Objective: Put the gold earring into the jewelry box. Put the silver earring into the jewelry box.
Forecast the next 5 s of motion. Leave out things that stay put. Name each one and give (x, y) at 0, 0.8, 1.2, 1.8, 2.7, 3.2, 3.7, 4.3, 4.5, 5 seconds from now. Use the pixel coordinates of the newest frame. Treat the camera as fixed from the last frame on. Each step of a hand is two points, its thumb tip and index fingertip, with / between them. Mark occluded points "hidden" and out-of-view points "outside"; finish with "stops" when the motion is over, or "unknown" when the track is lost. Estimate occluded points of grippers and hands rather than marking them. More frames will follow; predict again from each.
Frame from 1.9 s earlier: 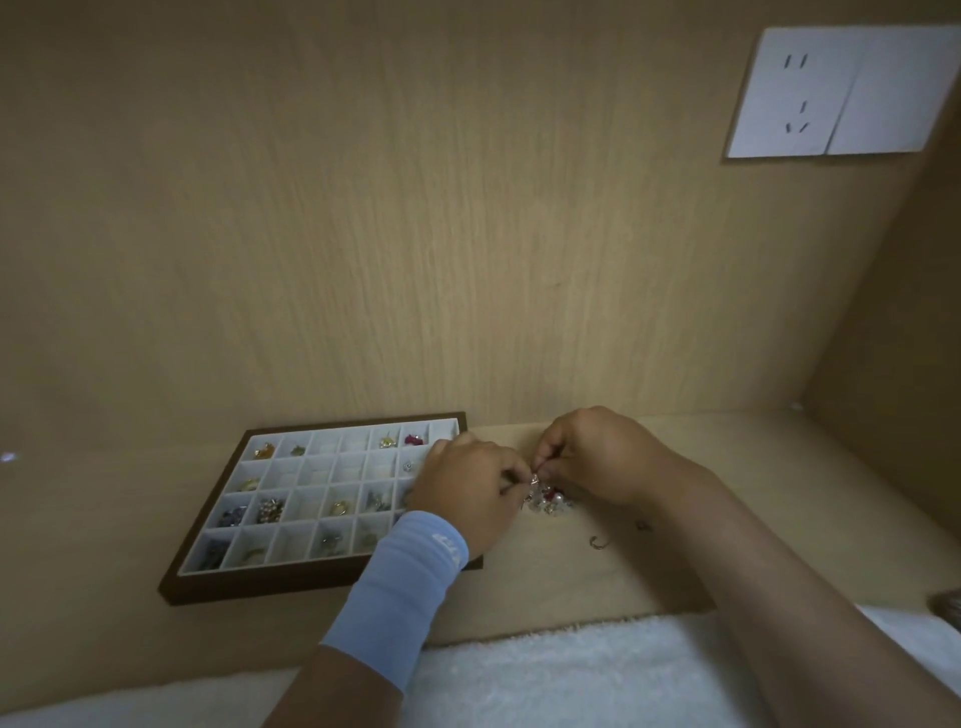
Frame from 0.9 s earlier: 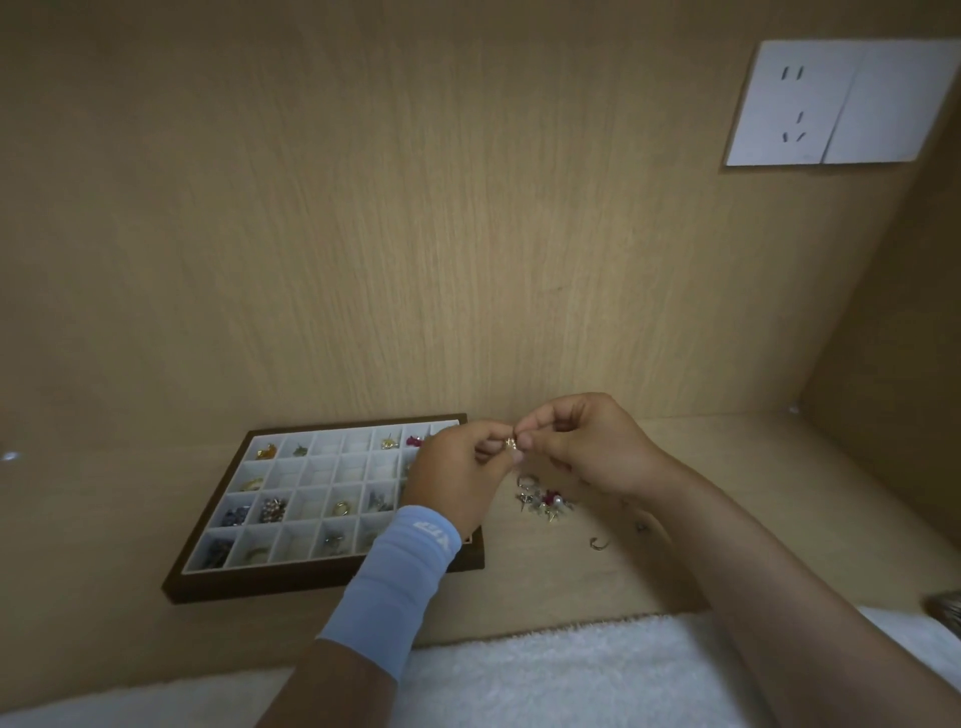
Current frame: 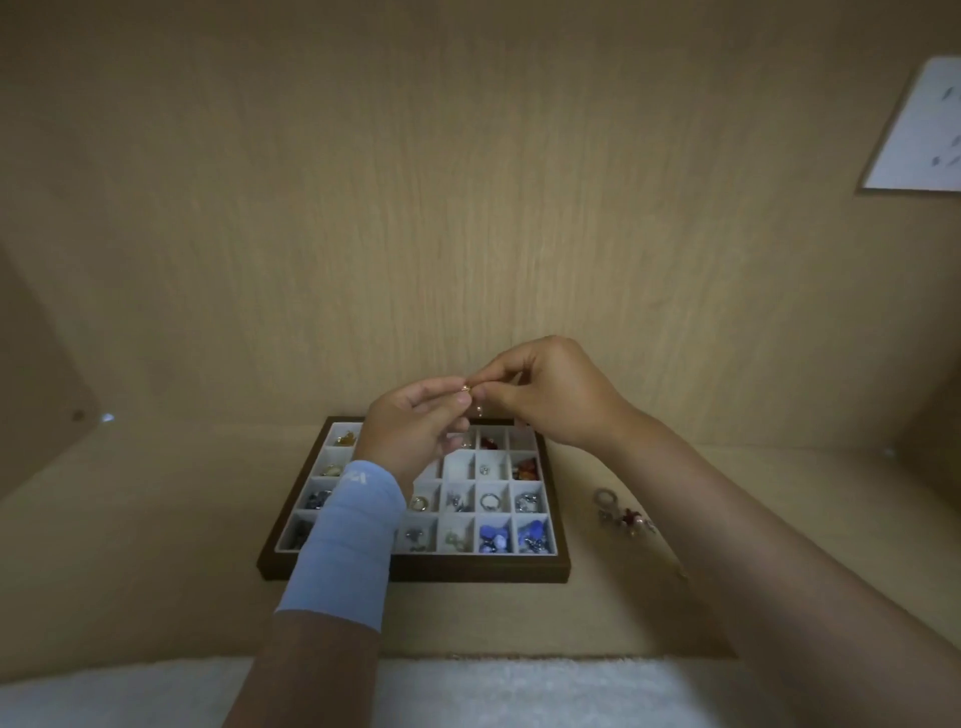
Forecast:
gold dangling earring: (473, 398) (440, 389) (444, 380) (441, 382) (462, 440) hidden hidden hidden hidden (456, 441)
silver hoop earring: (605, 498) (605, 498) (605, 498) (605, 498) (605, 498) (605, 498) (605, 498) (605, 498) (605, 498) (584, 469)
left hand: (467, 398)/(468, 384) (435, 391)/(433, 375) (434, 382)/(441, 370) (433, 380)/(439, 363) (433, 428)/(443, 411) (431, 433)/(448, 419) (454, 440)/(467, 437) (473, 432)/(479, 427) (560, 444)/(568, 436) (586, 463)/(587, 453)
right hand: (476, 389)/(469, 386) (443, 381)/(439, 383) (442, 370)/(438, 373) (449, 368)/(443, 374) (459, 424)/(463, 427) (452, 431)/(454, 436) (469, 435)/(472, 441) (588, 440)/(573, 441) (602, 482)/(590, 481) (581, 468)/(585, 467)

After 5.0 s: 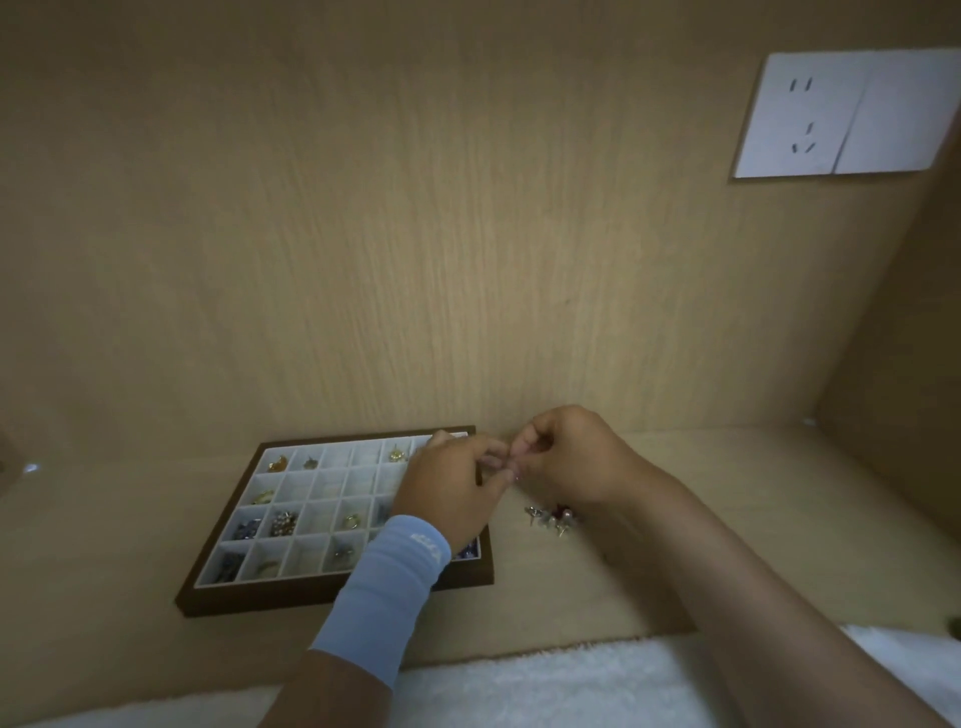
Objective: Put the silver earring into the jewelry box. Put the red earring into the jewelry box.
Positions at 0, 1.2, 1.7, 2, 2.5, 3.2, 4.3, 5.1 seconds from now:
silver hoop earring: (514, 470) (298, 488) stops
small silver earring: (533, 513) (533, 513) (533, 513) (533, 513) (538, 511) (508, 459) (383, 470) (386, 479)
left hand: (513, 464)/(515, 453) (266, 458)/(275, 436) (375, 435)/(391, 422) (508, 480)/(523, 481) (530, 488)/(530, 499) (506, 468)/(512, 453) (359, 465)/(361, 440) (448, 456)/(460, 443)
right hand: (511, 469)/(514, 467) (288, 477)/(292, 485) (423, 437)/(408, 438) (528, 486)/(522, 493) (536, 509)/(533, 510) (509, 446)/(519, 480) (384, 462)/(390, 465) (498, 454)/(492, 459)

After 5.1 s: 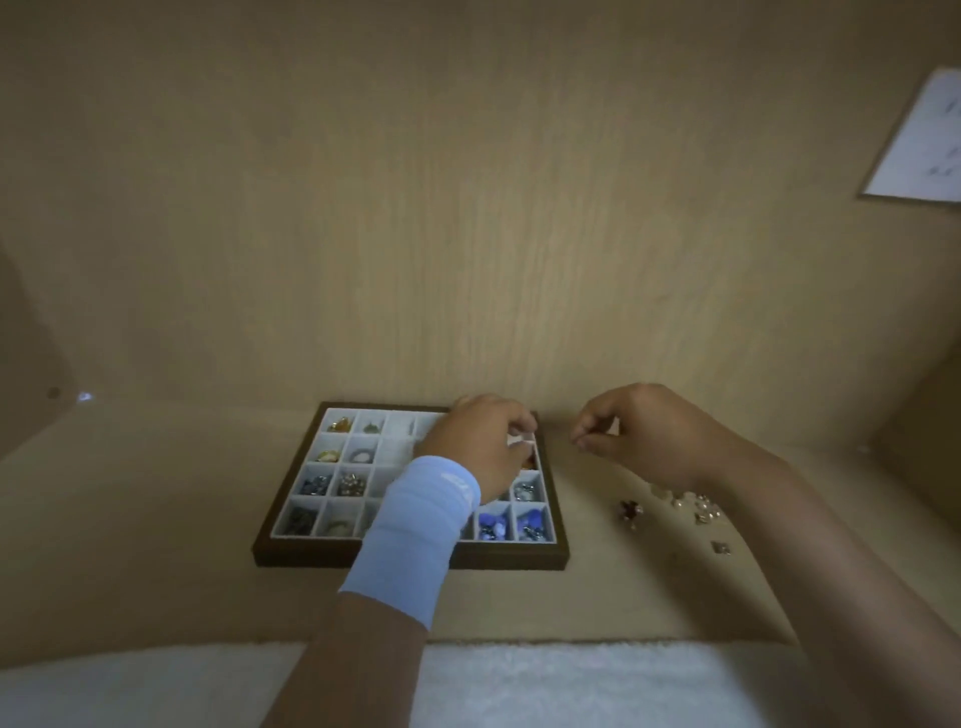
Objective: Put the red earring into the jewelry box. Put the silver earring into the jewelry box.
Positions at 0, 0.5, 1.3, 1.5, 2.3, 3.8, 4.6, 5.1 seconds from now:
red earring: (629, 509) (631, 510) (617, 501) (614, 464) (534, 401) hidden (505, 435) hidden
small silver earring: hidden hidden hidden hidden hidden hidden (629, 492) (600, 424)
left hand: (528, 439)/(539, 428) (643, 511)/(642, 490) (619, 487)/(627, 480) (619, 470)/(632, 453) (536, 384)/(540, 381) (497, 423)/(513, 411) (619, 493)/(629, 483) (597, 429)/(596, 421)
right hand: (579, 443)/(574, 447) (656, 519)/(636, 510) (627, 499)/(630, 502) (625, 457)/(623, 469) (543, 407)/(545, 387) (542, 421)/(532, 423) (632, 491)/(631, 490) (605, 429)/(605, 424)

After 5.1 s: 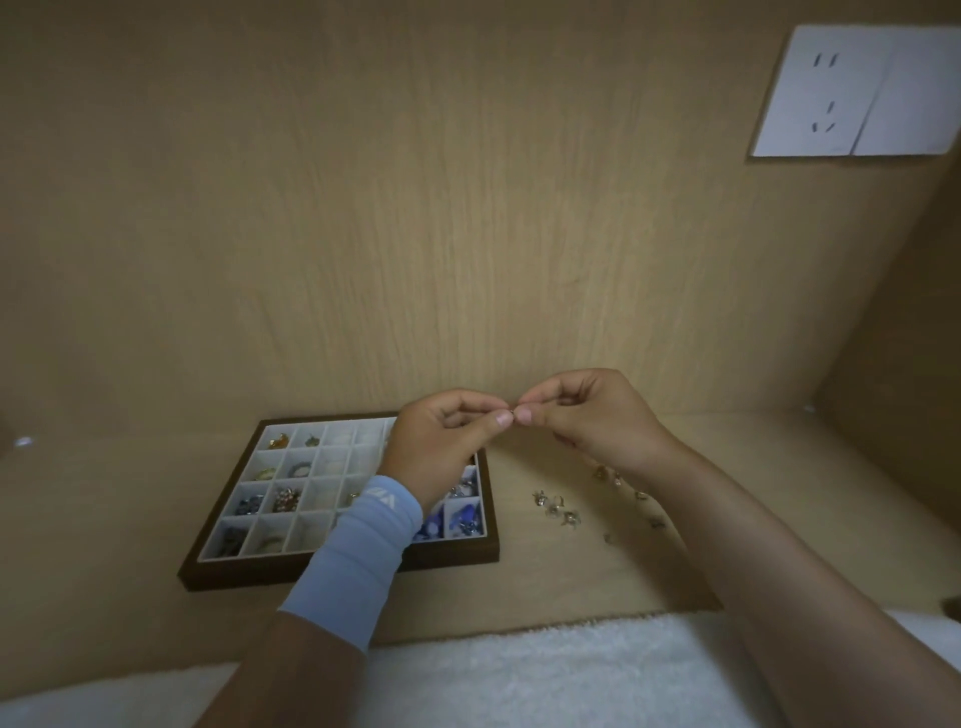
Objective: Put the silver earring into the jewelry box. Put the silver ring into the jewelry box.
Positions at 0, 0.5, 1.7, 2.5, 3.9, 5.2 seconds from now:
small silver earring: (512, 411) (431, 401) hidden (360, 463) stops
silver stud earring: (541, 498) (541, 498) (541, 498) (518, 457) (379, 436) (360, 465)
left hand: (509, 417)/(508, 409) (423, 395)/(432, 394) (449, 439)/(472, 433) (523, 466)/(523, 452) (338, 397)/(354, 396) (527, 475)/(531, 472)
right hand: (518, 416)/(519, 411) (441, 396)/(435, 410) (506, 442)/(494, 442) (520, 456)/(518, 461) (375, 422)/(380, 433) (539, 512)/(536, 496)

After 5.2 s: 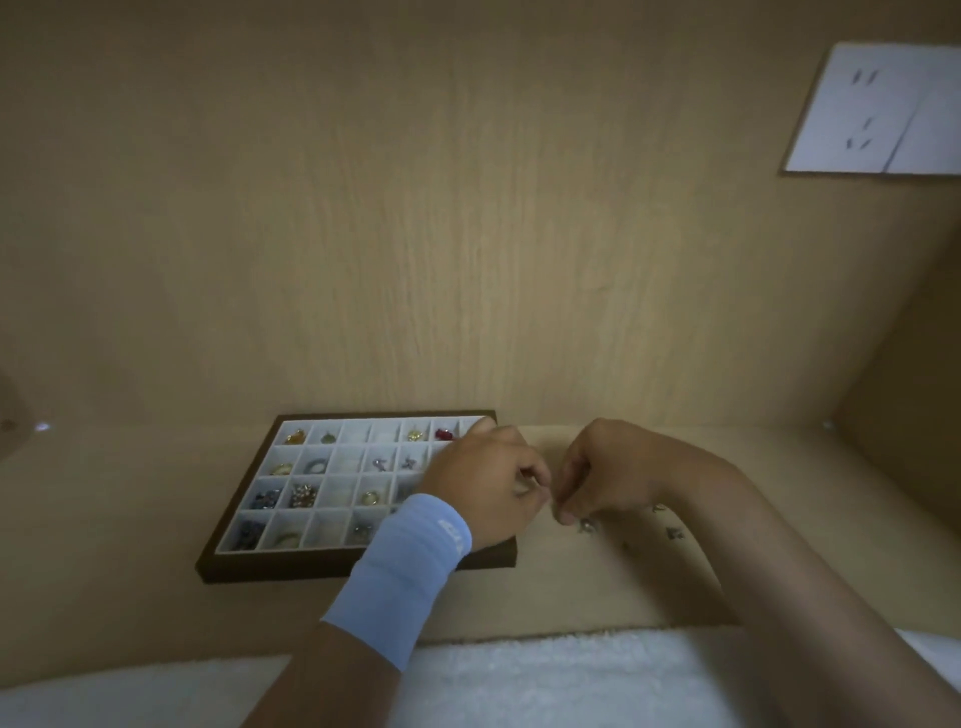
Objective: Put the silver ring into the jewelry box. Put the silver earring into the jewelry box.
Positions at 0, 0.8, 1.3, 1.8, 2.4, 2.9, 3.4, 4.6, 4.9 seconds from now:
silver star-shaped earring: (565, 516) (515, 429) (387, 465) (320, 513) (325, 524) (329, 534) stops
silver star-shaped earring: (586, 527) (586, 527) (586, 527) (586, 527) (586, 527) (562, 514) (507, 473) (325, 516) (328, 523)
left hand: (550, 483)/(553, 480) (521, 439)/(512, 429) (374, 480)/(381, 472) (295, 511)/(315, 500) (477, 508)/(494, 486) (565, 531)/(567, 496) (507, 487)/(505, 483) (330, 565)/(316, 500) (397, 532)/(386, 492)
right hand: (560, 521)/(556, 505) (516, 422)/(510, 429) (385, 470)/(381, 462) (323, 517)/(312, 516) (573, 498)/(559, 503) (567, 514)/(559, 517) (508, 466)/(495, 475) (322, 526)/(311, 509) (417, 500)/(398, 496)

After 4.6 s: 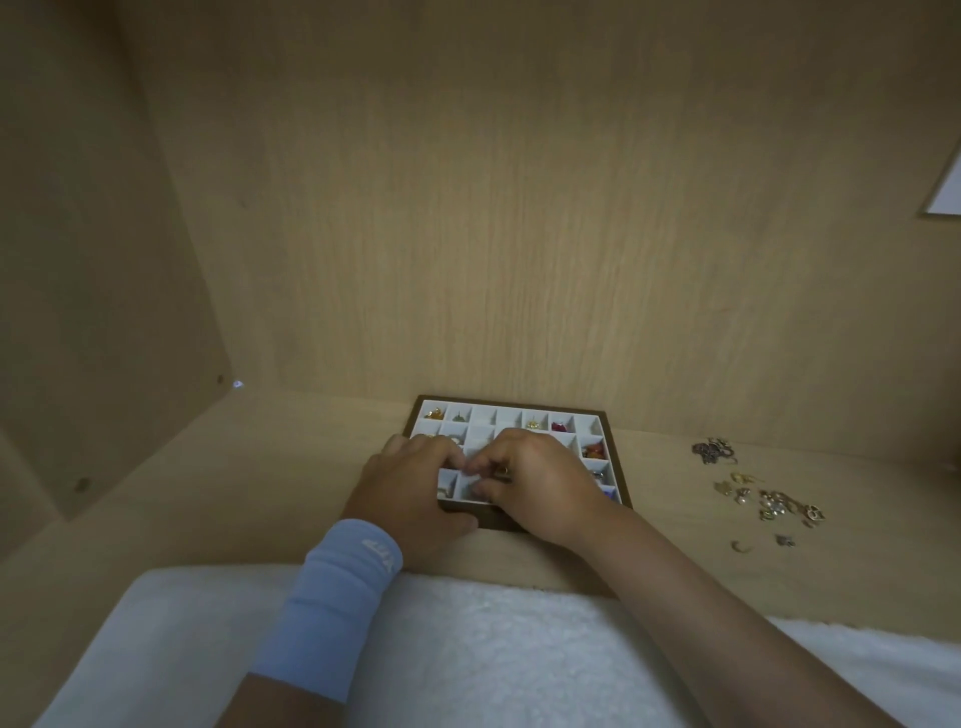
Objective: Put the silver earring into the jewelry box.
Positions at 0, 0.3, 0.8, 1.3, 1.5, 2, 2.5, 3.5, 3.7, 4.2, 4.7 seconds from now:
tiny metal earring: hidden hidden hidden (729, 481) (726, 482) (703, 460) (632, 443) (492, 366) (476, 364) (479, 398) (480, 430)
left hand: (479, 515)/(468, 462) (543, 493)/(530, 461) (708, 502)/(723, 488) (727, 486)/(733, 480) (719, 483)/(722, 481) (703, 463)/(705, 462) (623, 444)/(626, 443) (488, 365)/(498, 371) (469, 361)/(479, 366) (450, 402)/(454, 390) (423, 402)/(440, 393)
right hand: (471, 484)/(460, 470) (552, 473)/(534, 467) (762, 480)/(737, 463) (747, 486)/(722, 491) (738, 493)/(719, 497) (702, 475)/(686, 467) (639, 443)/(631, 447) (496, 361)/(493, 369) (479, 357)/(477, 365) (479, 395)/(483, 401) (480, 420)/(499, 426)

